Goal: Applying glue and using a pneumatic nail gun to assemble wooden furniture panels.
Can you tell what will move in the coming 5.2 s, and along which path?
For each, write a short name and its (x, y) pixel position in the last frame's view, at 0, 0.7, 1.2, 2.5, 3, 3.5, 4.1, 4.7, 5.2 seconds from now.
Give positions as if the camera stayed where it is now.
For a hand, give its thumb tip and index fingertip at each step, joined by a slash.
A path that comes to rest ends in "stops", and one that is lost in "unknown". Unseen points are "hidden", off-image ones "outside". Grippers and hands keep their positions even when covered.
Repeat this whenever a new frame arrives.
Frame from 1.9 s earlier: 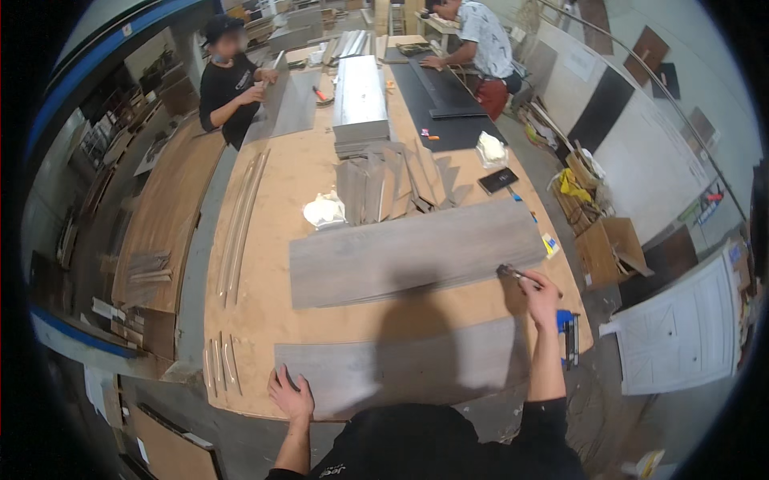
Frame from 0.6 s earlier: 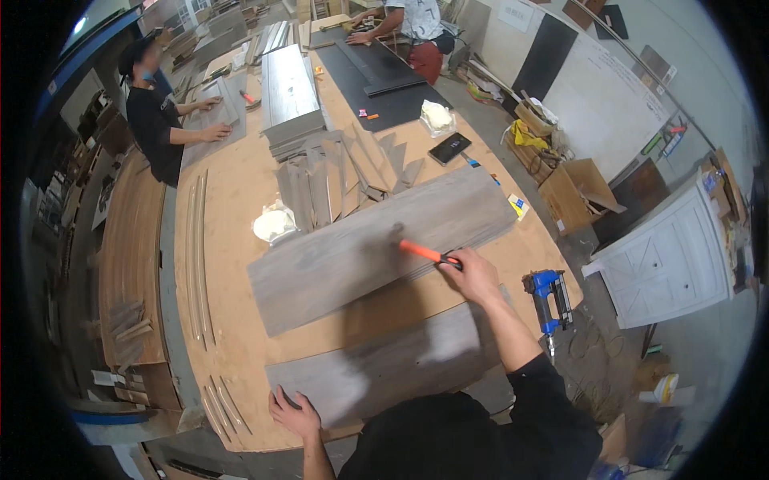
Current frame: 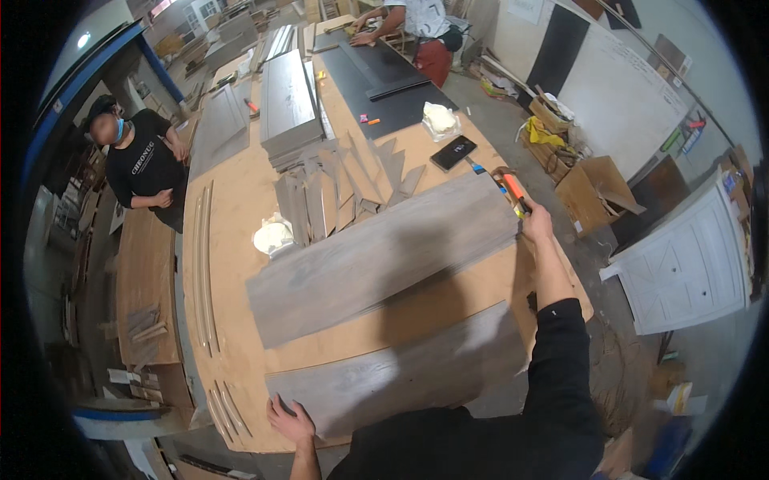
long mitered wooden trim strip: (208, 270) (208, 270) (208, 270) (341, 313) (386, 370) (395, 351) (400, 334) (392, 333) (391, 353)
gray wood-grain panel: (402, 377) (395, 371) (390, 365) stops
left hand: (294, 403)/(274, 395) (304, 399)/(282, 393) (263, 357)/(246, 350) (323, 454)/(325, 429) (358, 396)/(368, 382) (351, 392)/(351, 365) (348, 366)/(350, 340) (351, 361)/(350, 340) (349, 371)/(351, 359)
right hand: (528, 213)/(525, 199) (508, 331)/(522, 315) (479, 346)/(491, 326) (305, 359)/(302, 339) (392, 367)/(381, 369) (496, 309)/(516, 293) (493, 299)/(503, 281) (497, 295)/(507, 278) (509, 310)/(519, 296)

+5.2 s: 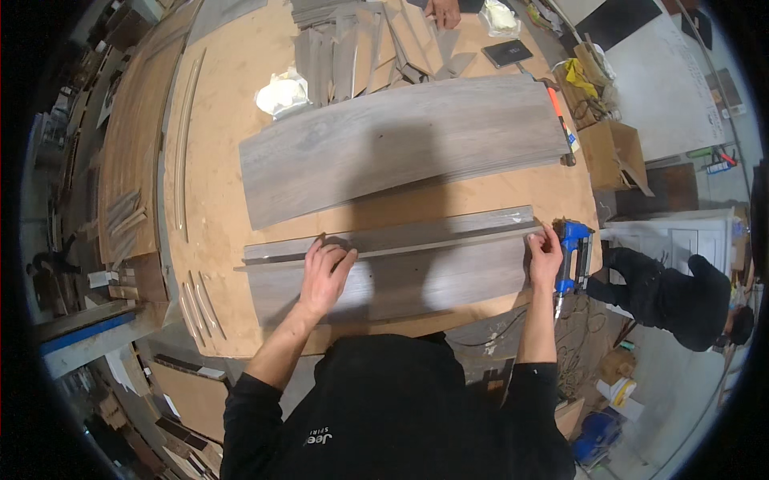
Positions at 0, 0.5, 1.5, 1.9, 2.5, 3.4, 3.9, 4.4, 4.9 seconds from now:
long mitered wooden trim strip: (396, 250) (393, 246) (392, 228) (393, 267) (375, 283) (359, 284) (348, 286) (358, 282) (373, 281)
left hand: (348, 264)/(355, 250) (353, 261)/(361, 245) (362, 250)/(359, 228) (358, 287)/(359, 281) (343, 300)/(353, 280) (282, 300)/(275, 283) (282, 297)/(275, 275) (277, 299)/(272, 279) (274, 299)/(271, 277)
right hand: (529, 235)/(540, 223) (541, 230)/(549, 220) (528, 208)/(536, 204) (539, 244)/(543, 236) (400, 288)/(394, 276) (372, 291)/(361, 280) (330, 295)/(316, 283) (392, 295)/(383, 279) (429, 291)/(422, 272)

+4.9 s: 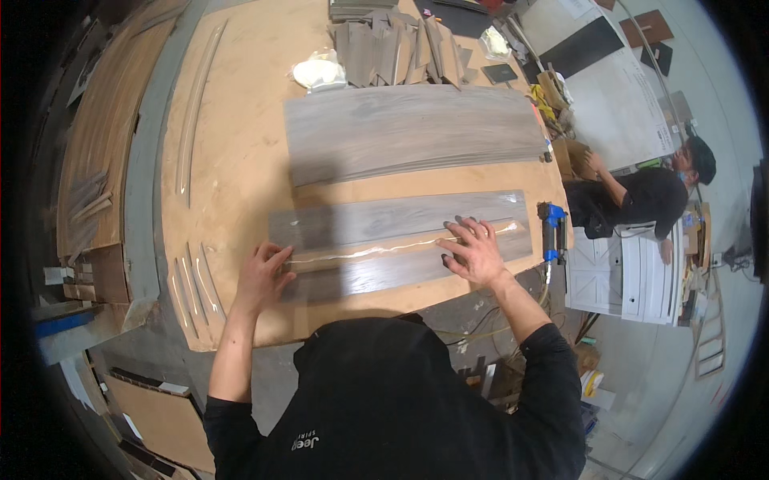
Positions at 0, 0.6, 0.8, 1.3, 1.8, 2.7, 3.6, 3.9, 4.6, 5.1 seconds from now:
white glue piping bag: (317, 72) (317, 72) (317, 72) (317, 72) (318, 73) (432, 221) (366, 224) (346, 231) (307, 234) (312, 232)
left hand: (289, 276)/(291, 249) (288, 275)/(289, 249) (287, 277)/(286, 252) (278, 136)/(271, 138) (297, 77)/(298, 72) (385, 282)/(380, 255) (269, 298)/(265, 295) stops
right hand: (450, 259)/(444, 241) (490, 257)/(487, 237) (501, 235)/(508, 226) (436, 282)/(442, 269) (453, 277)/(461, 267) (423, 219)/(403, 211) (360, 194)/(344, 209) (338, 190)/(320, 207) (300, 240)/(302, 226) (305, 238)/(307, 225)

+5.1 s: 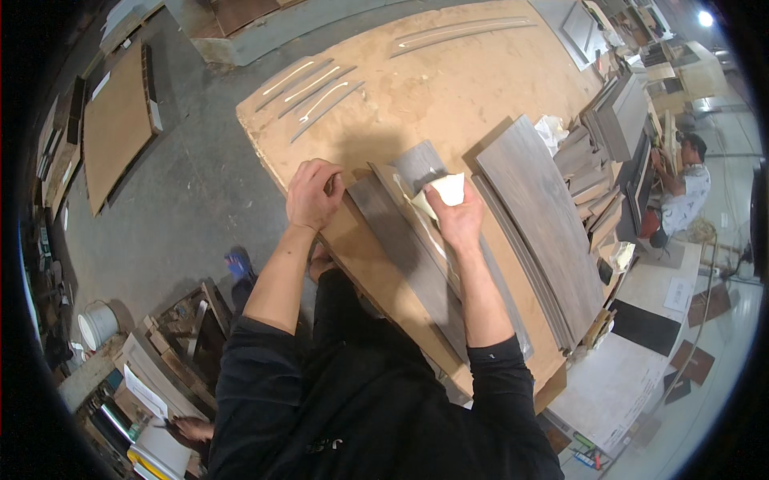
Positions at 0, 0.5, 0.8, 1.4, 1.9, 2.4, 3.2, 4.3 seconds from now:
long mitered wooden trim strip: (463, 31) (463, 31) (463, 31) (463, 31) (463, 31) (463, 31) (463, 31) (420, 90)
white glue piping bag: (442, 192) (470, 232) (487, 265) (510, 328) (520, 355) (522, 366) (490, 347) (437, 270)
left hand: (336, 176)/(338, 170) (336, 174)/(339, 169) (333, 172)/(336, 168) (328, 165)/(328, 159) (324, 161)/(323, 152) (321, 160)/(319, 149) (372, 138)/(375, 129) (360, 150)/(355, 154)
right hand: (427, 187)/(436, 184) (456, 225)/(464, 222) (474, 258)/(482, 255) (504, 321)/(509, 320) (517, 349)/(520, 349) (521, 360)/(525, 361) (515, 347)/(507, 334) (468, 268)/(457, 252)

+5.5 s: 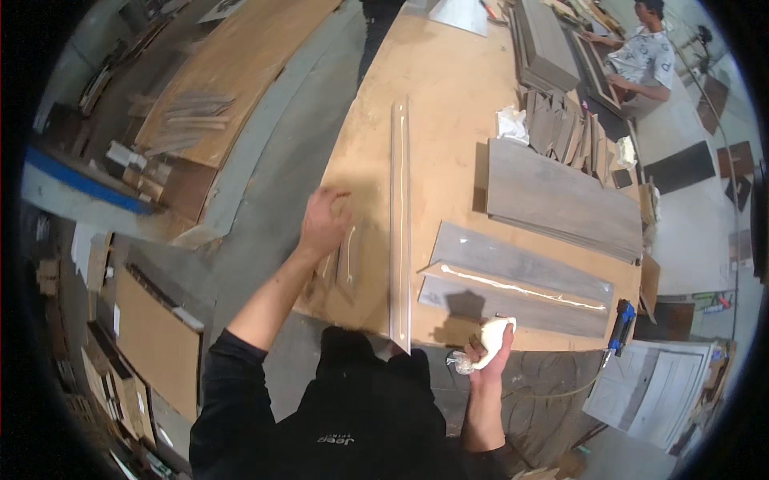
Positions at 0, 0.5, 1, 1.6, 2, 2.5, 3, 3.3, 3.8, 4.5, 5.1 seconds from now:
white glue piping bag: (490, 340) (438, 159) (432, 139) (434, 177) (440, 235) (430, 322) (429, 352) (467, 312) (436, 121) (426, 98) (430, 118)
left hand: (349, 207)/(345, 192) (364, 154)/(358, 133) (364, 154)/(358, 133) (364, 152)/(359, 132) (364, 150)/(358, 130) (364, 149)/(358, 127) (364, 147)/(357, 127) (363, 148)/(355, 128) (364, 155)/(358, 134) stops
right hand: (512, 323)/(495, 311) (432, 149)/(438, 154) (424, 130)/(430, 135) (426, 167)/(434, 170) (429, 225)/(438, 227) (423, 311)/(434, 311) (424, 344)/(434, 344) (477, 298)/(482, 297) (427, 114)/(432, 119) (414, 93)/(423, 96) (416, 114)/(424, 117)

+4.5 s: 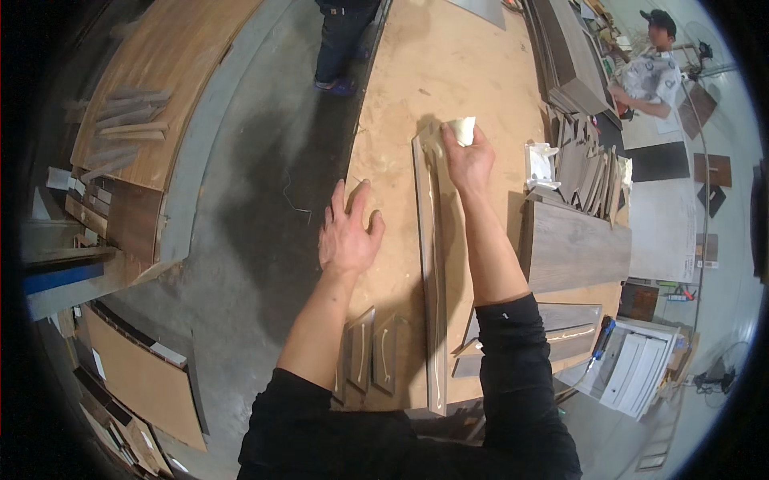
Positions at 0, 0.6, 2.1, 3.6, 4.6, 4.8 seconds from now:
white glue piping bag: (459, 132) (467, 167) (467, 217) (433, 417) (415, 395) (399, 375)
right hand: (445, 124)/(452, 126) (449, 161)/(454, 160) (461, 213)/(469, 210) (455, 402)/(445, 390) (440, 401)/(424, 370) (443, 398)/(446, 365)

